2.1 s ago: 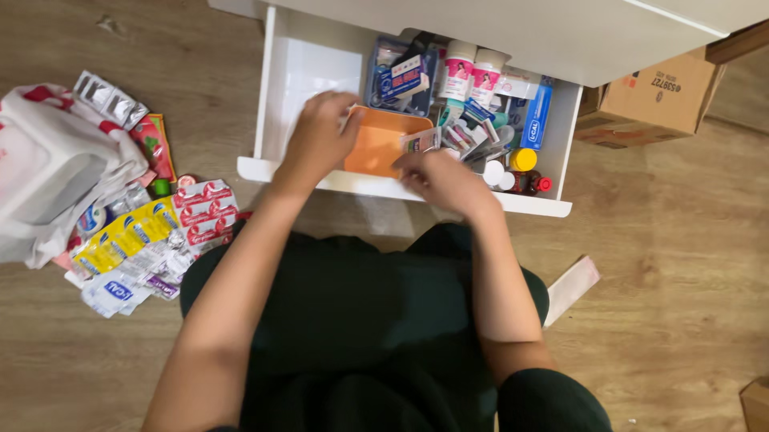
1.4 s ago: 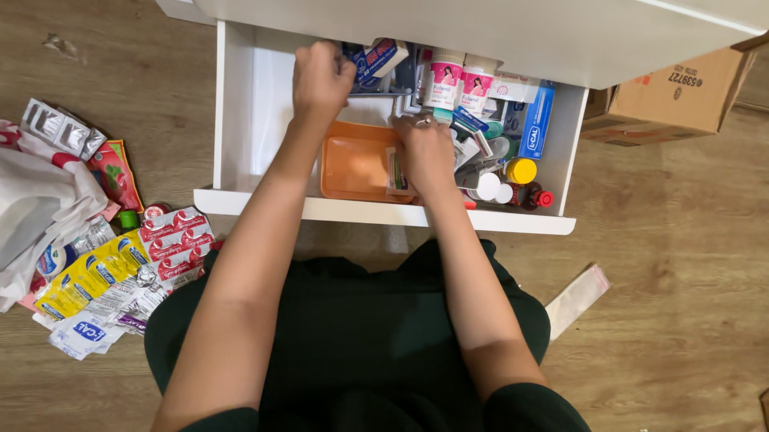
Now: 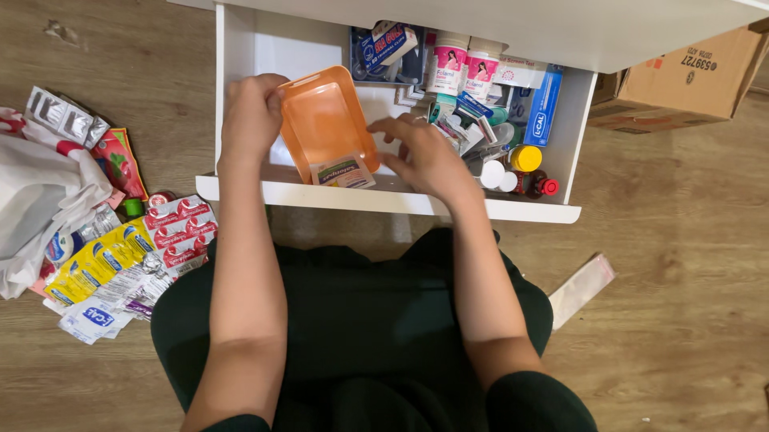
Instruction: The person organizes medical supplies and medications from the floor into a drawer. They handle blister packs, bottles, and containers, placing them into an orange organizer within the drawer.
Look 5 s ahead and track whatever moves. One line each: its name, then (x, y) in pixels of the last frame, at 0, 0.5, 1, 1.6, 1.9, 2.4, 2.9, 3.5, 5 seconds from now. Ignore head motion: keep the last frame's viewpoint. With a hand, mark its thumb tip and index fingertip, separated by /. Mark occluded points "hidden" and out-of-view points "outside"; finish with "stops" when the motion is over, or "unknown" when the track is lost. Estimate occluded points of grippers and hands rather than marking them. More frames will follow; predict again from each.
orange plastic organizer: (327, 126) (322, 128) (363, 144) (386, 135) (385, 132) (387, 126) (372, 162) stops
Salonpas patch packet: (342, 173) (330, 172) (448, 64) (475, 96) (433, 90) (382, 86) (372, 87) stops
red and white blister strip: (181, 233) (181, 233) (181, 233) (181, 233) (181, 233) (181, 233) (181, 233) (181, 233) (234, 216)
left hand: (280, 90)/(288, 82) (280, 90)/(289, 81) (341, 100)/(353, 92) (355, 95)/(343, 76) (351, 91)/(340, 64) (346, 70)/(343, 46) (276, 139)/(275, 126) (330, 217)/(331, 197) (194, 209)/(172, 212)
right hand: (379, 159)/(372, 129) (366, 187)/(350, 177) (494, 90)/(491, 70) (468, 118)/(490, 104) (453, 102)/(464, 66) (409, 78)/(393, 51) (416, 141)/(414, 121) (362, 213)/(345, 173) (396, 207)/(387, 186)

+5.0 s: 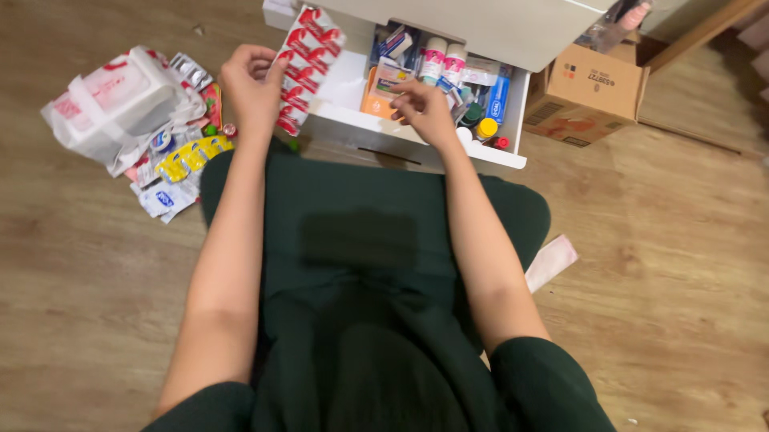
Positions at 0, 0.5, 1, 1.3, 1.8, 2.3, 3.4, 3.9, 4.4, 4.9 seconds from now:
red and white blister strip: (305, 66) (390, 80) (404, 62) (399, 65) (395, 65) (393, 62) (390, 72) (388, 75) (389, 75) (395, 69)
left hand: (286, 62)/(276, 58) (370, 65)/(366, 62) (364, 68)/(366, 65) (356, 70)/(360, 65) (353, 65)/(355, 60) (350, 60)/(351, 53) (351, 67)/(352, 66) (351, 69)/(351, 69) (352, 75)/(350, 70) (348, 70)/(355, 59)
right hand: (398, 103)/(393, 91) (422, 84)/(423, 70) (445, 73)/(437, 74) (440, 76)/(435, 74) (437, 79)/(437, 71) (437, 72)/(435, 58) (434, 77)/(431, 73) (434, 78)/(430, 75) (433, 81)/(433, 76) (438, 85)/(435, 76)

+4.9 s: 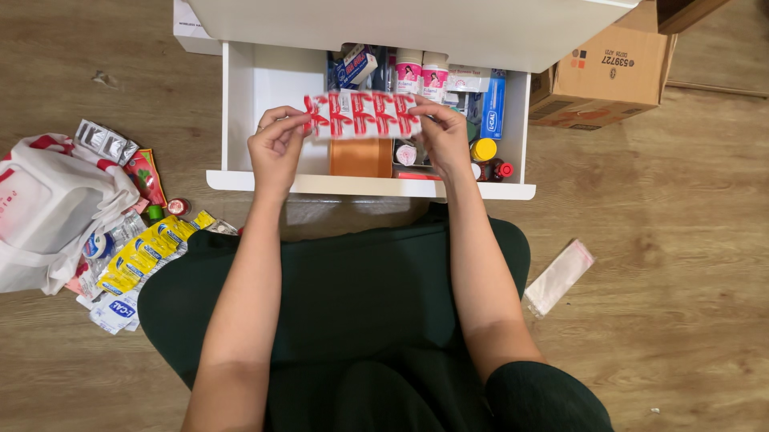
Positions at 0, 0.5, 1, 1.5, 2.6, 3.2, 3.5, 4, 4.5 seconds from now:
red and white blister strip: (362, 114) (359, 115) (360, 116) (366, 117) (360, 129) (356, 132) (358, 136) (358, 124) (356, 126)
left hand: (303, 130)/(310, 117) (299, 132)/(311, 124) (301, 136)/(313, 126) (317, 141)/(320, 130) (337, 147)/(328, 135) (340, 148)/(341, 142) (342, 153)/(334, 135) (338, 146)/(328, 126) (312, 134)/(306, 113)
right hand: (418, 119)/(413, 110) (416, 119)/(413, 105) (417, 119)/(414, 104) (420, 118)/(416, 100) (391, 126)/(374, 113) (386, 129)/(373, 118) (385, 129)/(372, 118) (378, 132)/(380, 107) (371, 125)/(364, 103)

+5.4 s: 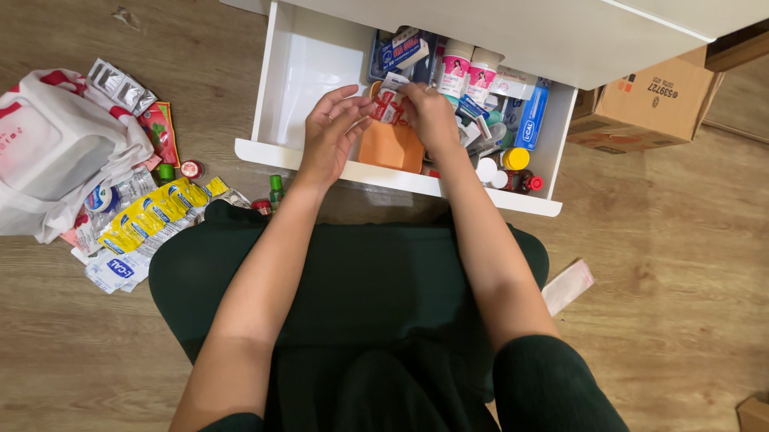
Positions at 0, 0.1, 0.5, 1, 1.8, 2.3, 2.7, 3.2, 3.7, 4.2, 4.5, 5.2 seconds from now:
red and white blister strip: (387, 107) (391, 111) (411, 126) stops
yellow blister strip: (154, 214) (154, 214) (154, 214) (196, 186) (339, 103) (421, 120) (435, 119) (437, 126) (425, 116) (424, 115) (429, 114) (425, 106)
left hand: (353, 108)/(356, 89) (352, 109)/(356, 89) (332, 132)/(332, 113) (180, 204)/(161, 182) (325, 122)/(322, 102) (405, 130)/(406, 120) (400, 141)/(398, 117) (397, 144)/(392, 125) (364, 119)/(359, 109) (360, 113)/(361, 102) (362, 115)/(361, 108) (362, 115)/(361, 121)
right hand: (405, 104)/(401, 91) (408, 107)/(406, 92) (410, 111)/(410, 97) (367, 146)/(357, 134) (484, 128)/(478, 114) (432, 141)/(437, 113) (435, 132)/(442, 113) (428, 131)/(434, 115) (469, 111)/(460, 108) (491, 110)/(471, 108) (491, 110)/(480, 102) (482, 102)/(479, 95)

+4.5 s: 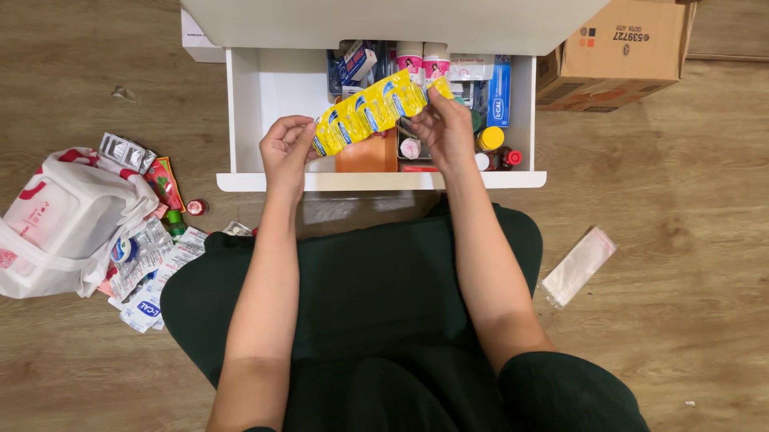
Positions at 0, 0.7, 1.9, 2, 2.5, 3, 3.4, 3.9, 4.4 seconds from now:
yellow blister strip: (373, 110) (366, 104) (370, 110) (376, 111) (375, 106) (361, 119) (350, 126) (358, 120) (362, 125)
left hand: (312, 127)/(311, 121) (311, 128)/(312, 133) (316, 135)/(321, 124) (315, 137)/(322, 123) (328, 143)/(322, 128) (332, 144)/(325, 134) (335, 144)/(321, 130) (344, 138)/(338, 125) (350, 140)/(343, 134)
right hand: (433, 91)/(425, 87) (421, 87)/(417, 81) (419, 105)/(418, 87) (418, 107)/(420, 92) (429, 99)/(430, 82) (357, 128)/(384, 78) (372, 119)/(366, 100) (382, 113)/(377, 100) (377, 125)/(374, 108)

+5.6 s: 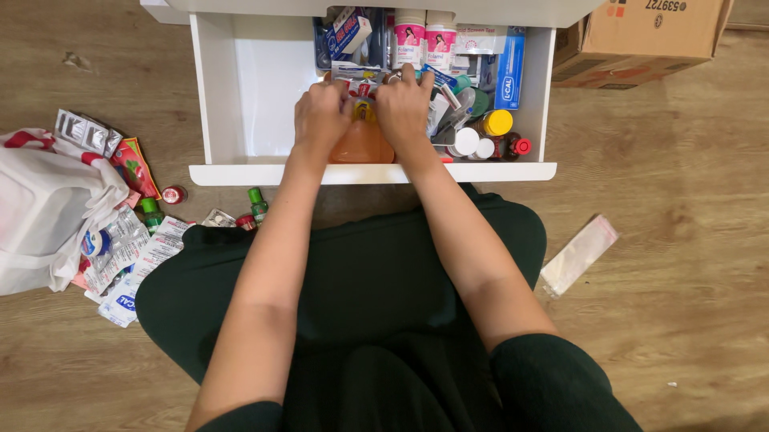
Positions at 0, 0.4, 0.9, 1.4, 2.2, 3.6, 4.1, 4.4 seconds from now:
red and white blister strip: (362, 89) (362, 89) (362, 89) (362, 89) (362, 89) (362, 89) (369, 109) (366, 121)
yellow blister strip: (362, 110) (371, 112) (368, 119) (357, 120) (358, 90) (356, 96) (360, 63) (368, 61)
left hand: (349, 100)/(345, 98) (352, 117)/(360, 109) (357, 95)/(359, 101) (275, 55)/(282, 49) (275, 103)/(279, 99) (349, 103)/(340, 95) (343, 121)/(348, 88) (341, 127)/(351, 101)
right hand: (380, 100)/(385, 100) (372, 92)/(374, 86) (392, 74)/(386, 64) (386, 73)/(371, 60) (358, 117)/(359, 125) (379, 90)/(390, 46) (377, 66)/(380, 51) (383, 69)/(388, 57)

